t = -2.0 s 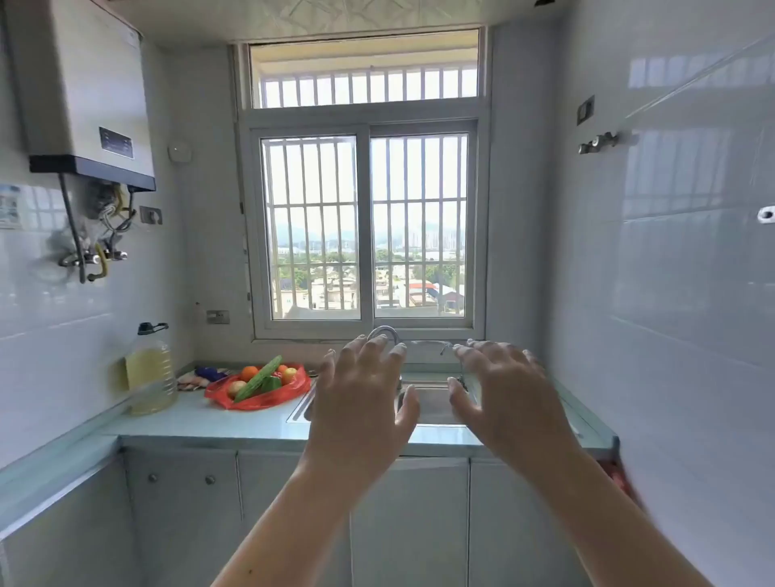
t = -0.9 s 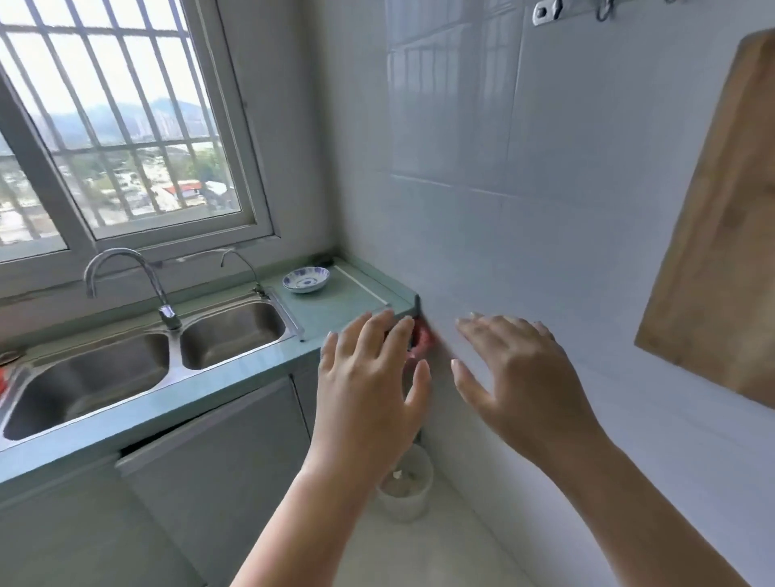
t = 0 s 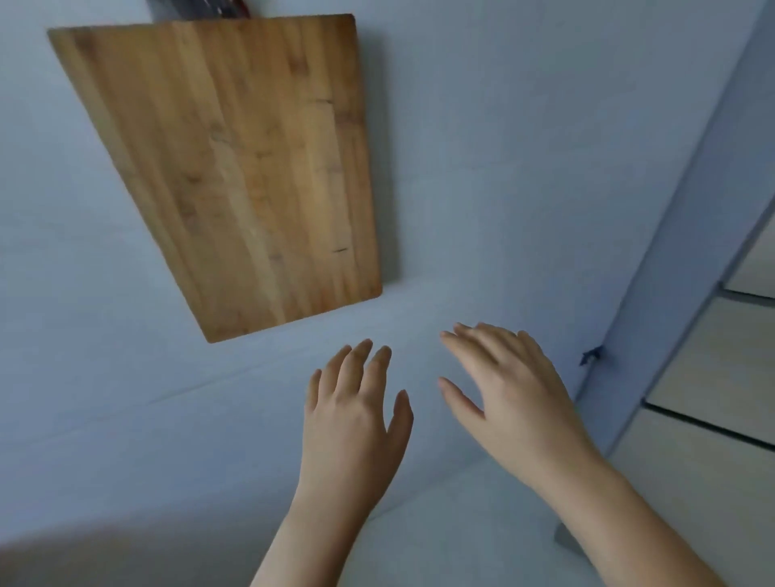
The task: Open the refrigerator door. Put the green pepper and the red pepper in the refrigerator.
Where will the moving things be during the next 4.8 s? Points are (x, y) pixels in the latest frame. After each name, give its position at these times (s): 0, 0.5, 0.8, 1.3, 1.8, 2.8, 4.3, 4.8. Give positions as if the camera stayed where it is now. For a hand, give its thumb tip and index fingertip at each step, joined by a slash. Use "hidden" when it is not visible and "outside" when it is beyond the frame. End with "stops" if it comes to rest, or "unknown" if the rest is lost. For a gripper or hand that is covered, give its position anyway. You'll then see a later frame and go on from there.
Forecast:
beige upper refrigerator door: (757, 264) (757, 264) (757, 264) (757, 264) outside outside outside outside
left hand: (400, 391)/(381, 354) (693, 320)/(671, 291) (772, 277)/(772, 244) outside/(763, 182) outside outside outside outside
right hand: (444, 372)/(449, 341) outside outside outside outside outside outside outside

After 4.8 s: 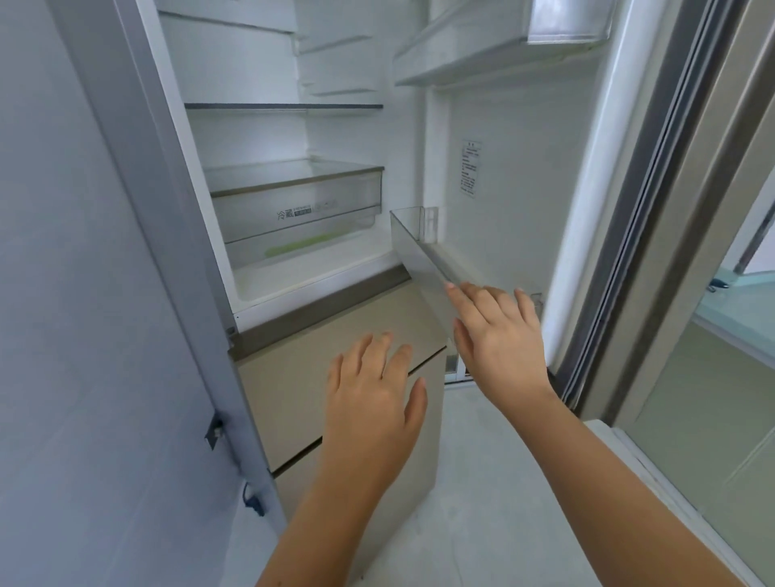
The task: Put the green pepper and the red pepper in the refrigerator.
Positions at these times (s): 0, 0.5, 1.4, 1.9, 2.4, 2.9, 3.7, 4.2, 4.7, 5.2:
beige upper refrigerator door: (539, 182) (599, 163) (593, 136) (577, 141) (589, 163) hidden hidden hidden hidden hidden
left hand: (416, 377)/(402, 358) (520, 363)/(504, 346) (644, 267)/(629, 260) (627, 260)/(618, 253) (683, 292)/(690, 282) outside unknown
right hand: (464, 318)/(457, 285) (579, 312)/(584, 282) (656, 257)/(663, 234) (650, 242)/(663, 216) (722, 294)/(744, 288) outside unknown

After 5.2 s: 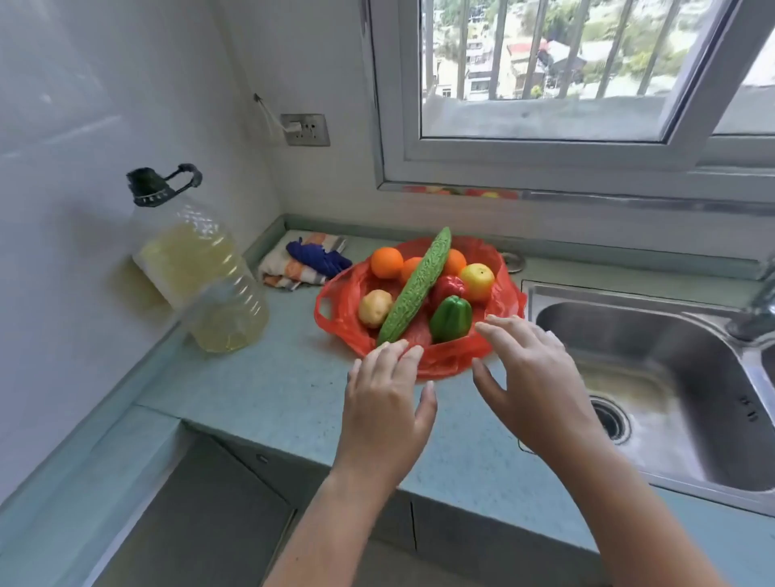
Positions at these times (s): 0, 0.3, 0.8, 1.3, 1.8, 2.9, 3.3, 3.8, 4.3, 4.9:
green bell pepper: (451, 318) (451, 318) (451, 318) (456, 312) (440, 293) (397, 278) (401, 286) (399, 284) (439, 265) (673, 410)
red bell pepper: (447, 290) (447, 290) (447, 290) (447, 290) (447, 290) (447, 299) (458, 304) (464, 289) (514, 273) outside
left hand: (431, 381)/(419, 350) (427, 328)/(421, 315) (453, 307)/(444, 293) (469, 322)/(444, 299) (447, 298)/(431, 282) (407, 281)/(389, 267) (407, 295)/(391, 269) (407, 290)/(391, 266) (448, 278)/(439, 252) (678, 432)/(680, 375)
right hand: (476, 360)/(481, 328) (470, 333)/(478, 309) (474, 322)/(482, 301) (478, 313)/(482, 302) (462, 297)/(464, 283) (438, 309)/(447, 285) (448, 315)/(461, 286) (452, 303)/(470, 271) (490, 286)/(532, 256) (760, 480)/outside

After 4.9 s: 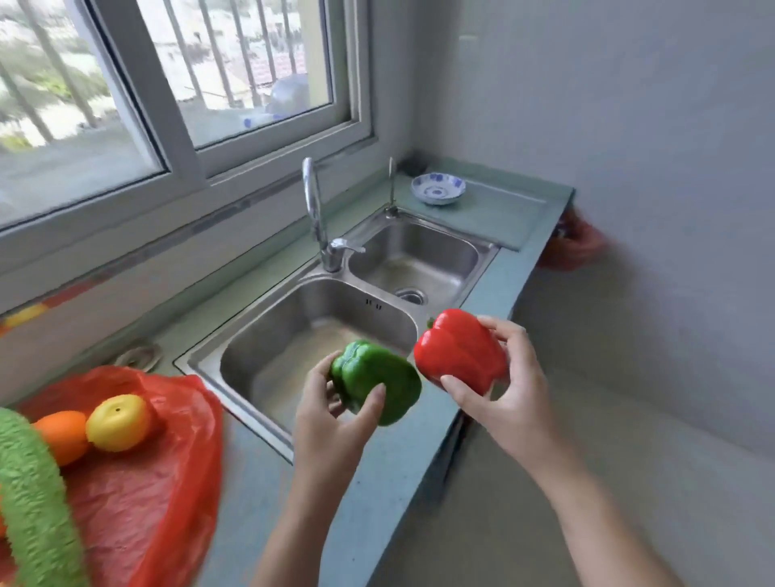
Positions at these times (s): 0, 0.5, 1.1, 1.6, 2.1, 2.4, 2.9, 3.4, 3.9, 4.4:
green bell pepper: (377, 381) outside outside outside outside hidden hidden hidden hidden hidden
red bell pepper: (460, 351) outside outside outside hidden hidden hidden hidden hidden hidden
left hand: (391, 391)/(355, 353) outside outside outside outside unknown
right hand: (444, 382)/(471, 320) outside outside unknown

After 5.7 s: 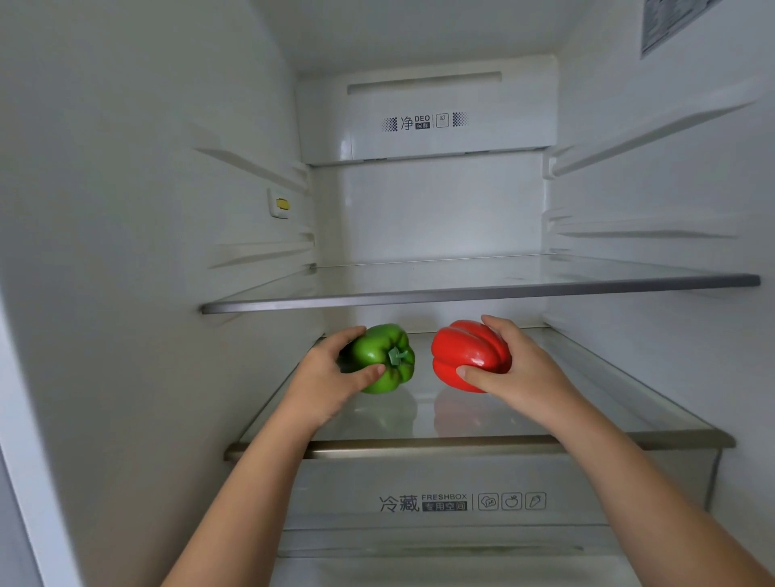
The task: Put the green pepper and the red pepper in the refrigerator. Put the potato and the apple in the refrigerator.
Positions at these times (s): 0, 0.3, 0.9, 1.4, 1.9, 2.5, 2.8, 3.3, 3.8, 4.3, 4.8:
red bell pepper: (470, 355) (475, 356) (479, 357) (478, 368) hidden hidden hidden hidden hidden hidden hidden
left hand: (379, 366)/(365, 323) (379, 364)/(365, 322) (375, 365)/(357, 320) (335, 432)/(320, 387) outside unknown
right hand: (456, 366)/(477, 305) (458, 368)/(475, 309) (465, 356)/(471, 321) (384, 419)/(382, 387) outside/(147, 572) unknown

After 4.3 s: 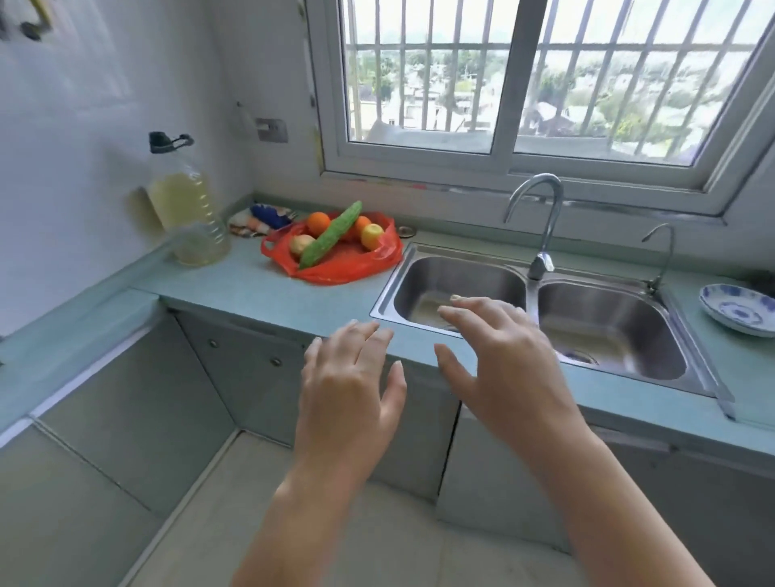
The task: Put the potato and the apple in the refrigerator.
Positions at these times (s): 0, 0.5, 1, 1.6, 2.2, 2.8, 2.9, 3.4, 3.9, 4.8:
potato: (302, 246) (302, 246) (302, 246) (302, 246) (305, 243) (305, 244) (305, 245) (301, 241) (297, 197) (373, 218)
yellow apple: (372, 236) (372, 236) (372, 236) (372, 236) (368, 235) (374, 245) (375, 246) (371, 245) (358, 210) (428, 238)
left hand: (395, 363)/(387, 334) (284, 272)/(283, 264) (285, 211)/(283, 210) (294, 229)/(292, 225) (306, 243)/(304, 236) (310, 242)/(303, 234) (311, 243)/(304, 234) (307, 236)/(300, 229) (302, 190)/(299, 186) (369, 214)/(389, 208)
right hand: (442, 346)/(447, 314) (324, 259)/(328, 244) (325, 206)/(331, 199) (343, 224)/(347, 214) (356, 228)/(363, 218) (363, 238)/(377, 228) (362, 238)/(379, 228) (357, 238)/(373, 228) (344, 200)/(361, 191) (395, 216)/(436, 209)

